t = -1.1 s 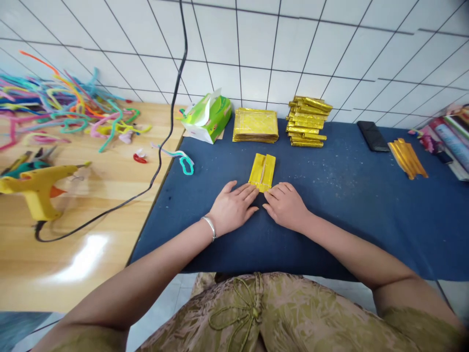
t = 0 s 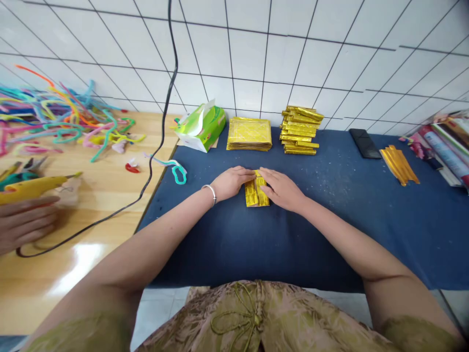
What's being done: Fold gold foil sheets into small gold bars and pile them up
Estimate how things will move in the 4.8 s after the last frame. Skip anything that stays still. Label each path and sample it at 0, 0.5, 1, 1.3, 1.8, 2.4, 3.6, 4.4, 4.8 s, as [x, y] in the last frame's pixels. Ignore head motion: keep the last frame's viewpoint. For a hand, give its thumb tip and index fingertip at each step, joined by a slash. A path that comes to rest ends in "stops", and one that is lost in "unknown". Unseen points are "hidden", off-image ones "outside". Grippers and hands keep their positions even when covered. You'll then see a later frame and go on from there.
folded gold foil sheet: [256, 189] [255, 189] [256, 189] [256, 189] [257, 191] [256, 187] [253, 184] [253, 179] [253, 179]
left hand: [244, 182]/[257, 178] [237, 188]/[251, 179] [245, 188]/[251, 177] [253, 202]/[252, 177] [254, 214]/[252, 178] [252, 210]/[251, 177] [250, 194]/[251, 195] [248, 192]/[247, 196] [248, 192]/[246, 195]

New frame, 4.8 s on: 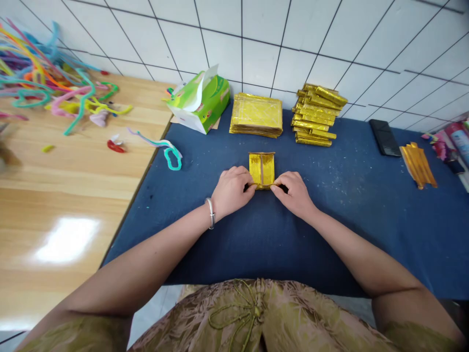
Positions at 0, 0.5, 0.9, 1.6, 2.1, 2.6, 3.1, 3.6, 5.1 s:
folded gold foil sheet: [262, 171] [260, 173] [260, 173] [260, 173] [262, 174] [261, 176] [261, 176] [256, 182] [257, 184]
left hand: [255, 186]/[252, 189] [254, 186]/[248, 191] [255, 189]/[248, 191] [259, 200]/[262, 197] [254, 207]/[263, 197] [252, 209]/[262, 195] [256, 212]/[265, 197] [227, 173]/[233, 171] [240, 189]/[249, 182]
right hand: [274, 186]/[274, 189] [273, 187]/[275, 190] [272, 188]/[276, 189] [276, 188]/[275, 185] [275, 207]/[261, 196] [273, 212]/[261, 198] [272, 211]/[263, 195] [279, 204]/[270, 193] [275, 198]/[267, 187]

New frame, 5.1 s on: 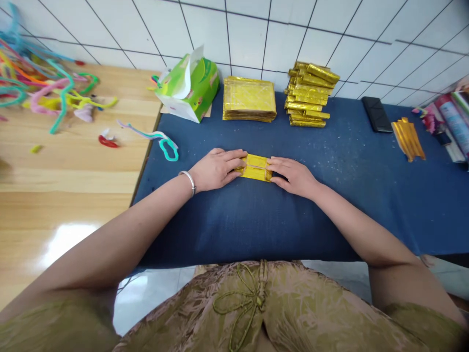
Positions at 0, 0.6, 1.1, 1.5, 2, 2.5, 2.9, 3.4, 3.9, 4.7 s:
left hand: [240, 174]/[247, 166] [240, 179]/[247, 170] [239, 184]/[247, 174] [237, 186]/[244, 179] [238, 185]/[242, 178] [236, 185]/[240, 183] [236, 182]/[240, 179] [239, 176]/[240, 178] [239, 175]/[238, 177] [238, 184]/[238, 181]
right hand: [274, 180]/[266, 169] [277, 181]/[269, 169] [275, 185]/[265, 177] [275, 183]/[268, 179] [276, 179]/[269, 178] [274, 182]/[269, 179] [274, 178]/[269, 179] [273, 175]/[272, 178] [273, 175]/[273, 178] [271, 179]/[269, 181]

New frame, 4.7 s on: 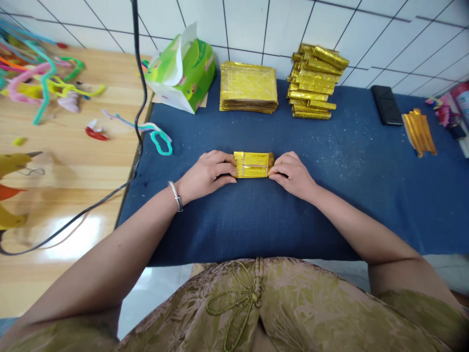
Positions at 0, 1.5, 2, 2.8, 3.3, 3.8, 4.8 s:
left hand: [236, 180]/[236, 176] [239, 170]/[234, 169] [239, 171]/[236, 170] [234, 172]/[235, 173] [237, 172]/[235, 169] [236, 177]/[249, 176] [235, 179]/[249, 175]
right hand: [271, 175]/[269, 177] [273, 174]/[274, 177] [272, 176]/[274, 175] [273, 176]/[273, 175] [272, 176]/[274, 174] [273, 176]/[270, 174] [279, 186]/[266, 177]

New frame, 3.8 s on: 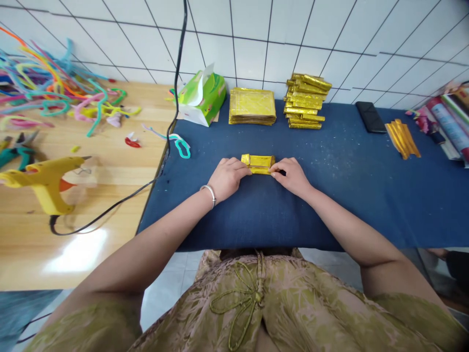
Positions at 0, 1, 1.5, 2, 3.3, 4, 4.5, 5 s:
folded gold foil sheet: [258, 164] [258, 164] [258, 163] [260, 163] [254, 173] stops
left hand: [242, 174]/[253, 173] [241, 175]/[253, 172] [240, 174]/[249, 173] [243, 169]/[249, 168] [237, 180]/[243, 175] [240, 170]/[243, 172] [240, 168]/[242, 170] [240, 168]/[240, 170]
right hand: [273, 173]/[270, 172] [278, 181]/[267, 174] [278, 180]/[268, 175] [276, 176]/[272, 173] [271, 181]/[265, 180] [272, 173]/[268, 175] [271, 170]/[268, 172] [270, 169]/[270, 170]

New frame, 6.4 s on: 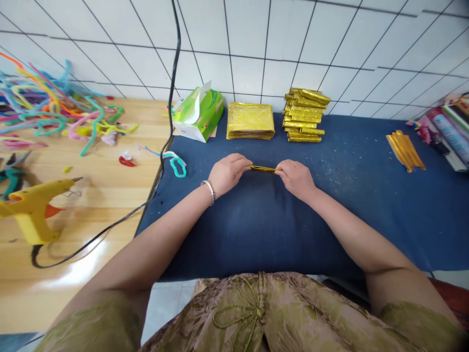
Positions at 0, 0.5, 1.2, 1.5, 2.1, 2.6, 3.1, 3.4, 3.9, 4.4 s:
folded gold foil sheet: [263, 169] [259, 172] [253, 173] [252, 178] [255, 167] [251, 160] [251, 161] [248, 160] [251, 162] [250, 164]
left hand: [248, 168]/[253, 164] [243, 167]/[250, 167] [246, 171]/[246, 171] [243, 171]/[242, 174] [247, 168]/[257, 165] [248, 173]/[258, 165] [247, 174]/[255, 164] [247, 176]/[254, 165] [248, 178]/[253, 164] [252, 180]/[255, 167]
right hand: [278, 171]/[276, 174] [272, 173]/[270, 173] [263, 175]/[264, 179] [261, 178]/[263, 181] [258, 165]/[259, 167] [259, 162]/[260, 162] [261, 161]/[260, 161] [253, 169]/[251, 160] [264, 185]/[261, 169] [271, 177]/[267, 168]

